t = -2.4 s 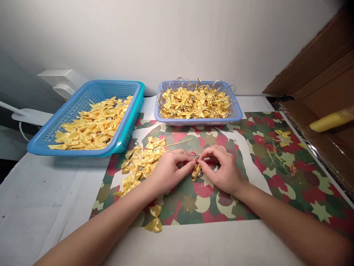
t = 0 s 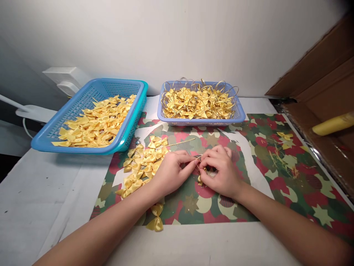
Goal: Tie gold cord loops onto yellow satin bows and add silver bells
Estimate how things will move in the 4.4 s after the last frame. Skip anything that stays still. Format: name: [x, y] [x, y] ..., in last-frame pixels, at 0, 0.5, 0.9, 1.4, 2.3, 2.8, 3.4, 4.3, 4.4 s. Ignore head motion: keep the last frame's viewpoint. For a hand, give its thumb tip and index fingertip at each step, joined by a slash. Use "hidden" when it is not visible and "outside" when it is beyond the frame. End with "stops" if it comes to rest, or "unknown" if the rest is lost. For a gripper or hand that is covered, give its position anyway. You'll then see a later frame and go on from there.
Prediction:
yellow satin bow with gold cord loop and silver bell: [200, 179] [198, 177] [199, 175] [198, 174] [195, 173] [195, 173] [196, 172] hidden hidden
small reddish thread snips: hidden hidden [210, 158] [219, 144] [214, 162] [214, 162] [215, 161] [236, 145] [236, 146]
left hand: [198, 161]/[201, 168] [197, 161]/[199, 168] [198, 161]/[200, 168] [198, 159]/[203, 162] [198, 159]/[202, 164] [198, 160]/[203, 163] [198, 158]/[202, 163] [209, 171]/[207, 180] [210, 171]/[206, 182]
right hand: [203, 169]/[203, 174] [203, 170]/[206, 175] [207, 157]/[211, 156] [224, 146]/[229, 149] [210, 162]/[221, 169] [209, 161]/[219, 168] [214, 160]/[224, 168] [209, 167]/[231, 159] [212, 165]/[233, 158]

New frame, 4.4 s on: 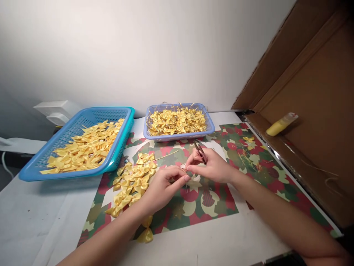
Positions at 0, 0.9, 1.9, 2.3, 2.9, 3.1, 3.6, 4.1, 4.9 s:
yellow satin bow with gold cord loop and silver bell: hidden [181, 180] [182, 174] [186, 179] [186, 172] [182, 167] [183, 170] [181, 171] [184, 173]
small reddish thread snips: [201, 152] [240, 134] [192, 153] stops
left hand: [190, 176]/[188, 187] [176, 174]/[172, 175] [182, 175]/[178, 177] [191, 183]/[188, 179] [186, 174]/[183, 177] [182, 170]/[178, 173] [181, 172]/[181, 176] [181, 173]/[179, 180] [181, 171]/[180, 183]
right hand: [189, 170]/[204, 162] [234, 148]/[246, 143] [186, 170]/[184, 174] [191, 174]/[188, 183] [191, 165]/[191, 171] [191, 171]/[193, 174] [190, 169]/[188, 176] [187, 171]/[189, 180] [190, 171]/[195, 180]

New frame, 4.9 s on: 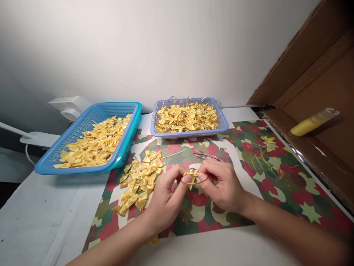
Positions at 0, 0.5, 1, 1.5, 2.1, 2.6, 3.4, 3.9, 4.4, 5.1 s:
yellow satin bow with gold cord loop and silver bell: [192, 177] [190, 174] [188, 174] [191, 177] [188, 173] [185, 172] [185, 172] [188, 166] [188, 168] [187, 169]
small reddish thread snips: [206, 156] [206, 156] [206, 156] [206, 156] [207, 147] [199, 166] [197, 166] [205, 159] [201, 168] [200, 169]
left hand: [189, 174]/[188, 187] [188, 170]/[183, 186] [179, 172]/[181, 167] [197, 181]/[189, 175] [193, 174]/[182, 170] [191, 172]/[189, 161] [191, 171]/[183, 163] [188, 166]/[183, 165] [189, 170]/[181, 166] [188, 173]/[181, 168]
right hand: [201, 175]/[206, 185] [197, 168]/[207, 180] [198, 168]/[205, 180] [197, 170]/[203, 178] [207, 149]/[211, 151] [198, 169]/[209, 175] [197, 167]/[207, 176] [205, 163]/[216, 168] [201, 171]/[209, 173] [199, 174]/[206, 175]

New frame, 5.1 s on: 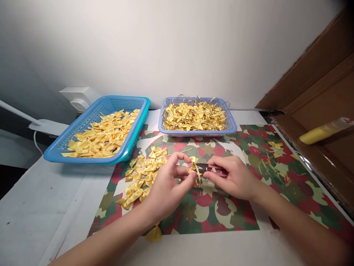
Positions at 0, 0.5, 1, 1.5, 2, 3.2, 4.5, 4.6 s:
small reddish thread snips: [209, 168] [210, 169] [208, 170] [208, 171] [213, 155] [213, 161] stops
left hand: [196, 171]/[189, 167] [196, 171]/[189, 166] [198, 172]/[190, 166] [196, 173]/[191, 169] [195, 173]/[194, 175] [193, 168]/[194, 165] [199, 238]/[218, 196] [192, 220]/[212, 179]
right hand: [206, 173]/[213, 176] [206, 172]/[211, 172] [207, 173]/[210, 174] [206, 173]/[212, 177] [212, 160]/[217, 157] [207, 160]/[206, 155] [220, 98]/[222, 98] [219, 104]/[220, 104]

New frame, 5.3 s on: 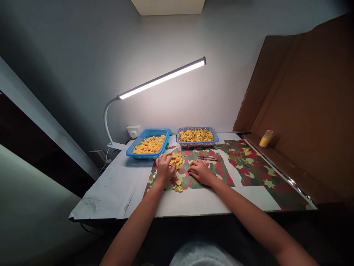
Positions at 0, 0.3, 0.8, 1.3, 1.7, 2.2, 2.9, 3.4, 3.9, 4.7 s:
left hand: [173, 163]/[176, 161] [175, 164]/[177, 164] [189, 169]/[187, 167] [189, 170]/[187, 170] [187, 166]/[186, 161] [189, 170]/[188, 170] [185, 166]/[185, 162] [180, 164]/[180, 159] stops
right hand: [189, 173]/[188, 174] [187, 173]/[187, 169] [189, 169]/[188, 164] [187, 170]/[187, 166] [188, 170]/[189, 170] [189, 171]/[189, 170] [189, 169]/[189, 168] [198, 159]/[198, 156] stops

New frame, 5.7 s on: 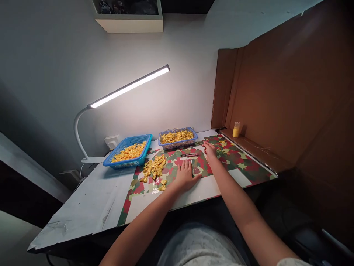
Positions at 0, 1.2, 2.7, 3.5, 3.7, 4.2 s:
left hand: [201, 175]/[191, 162] [201, 160]/[200, 148] [176, 163]/[178, 160] [178, 166]/[180, 164] [178, 166]/[180, 164] [176, 157]/[177, 155]

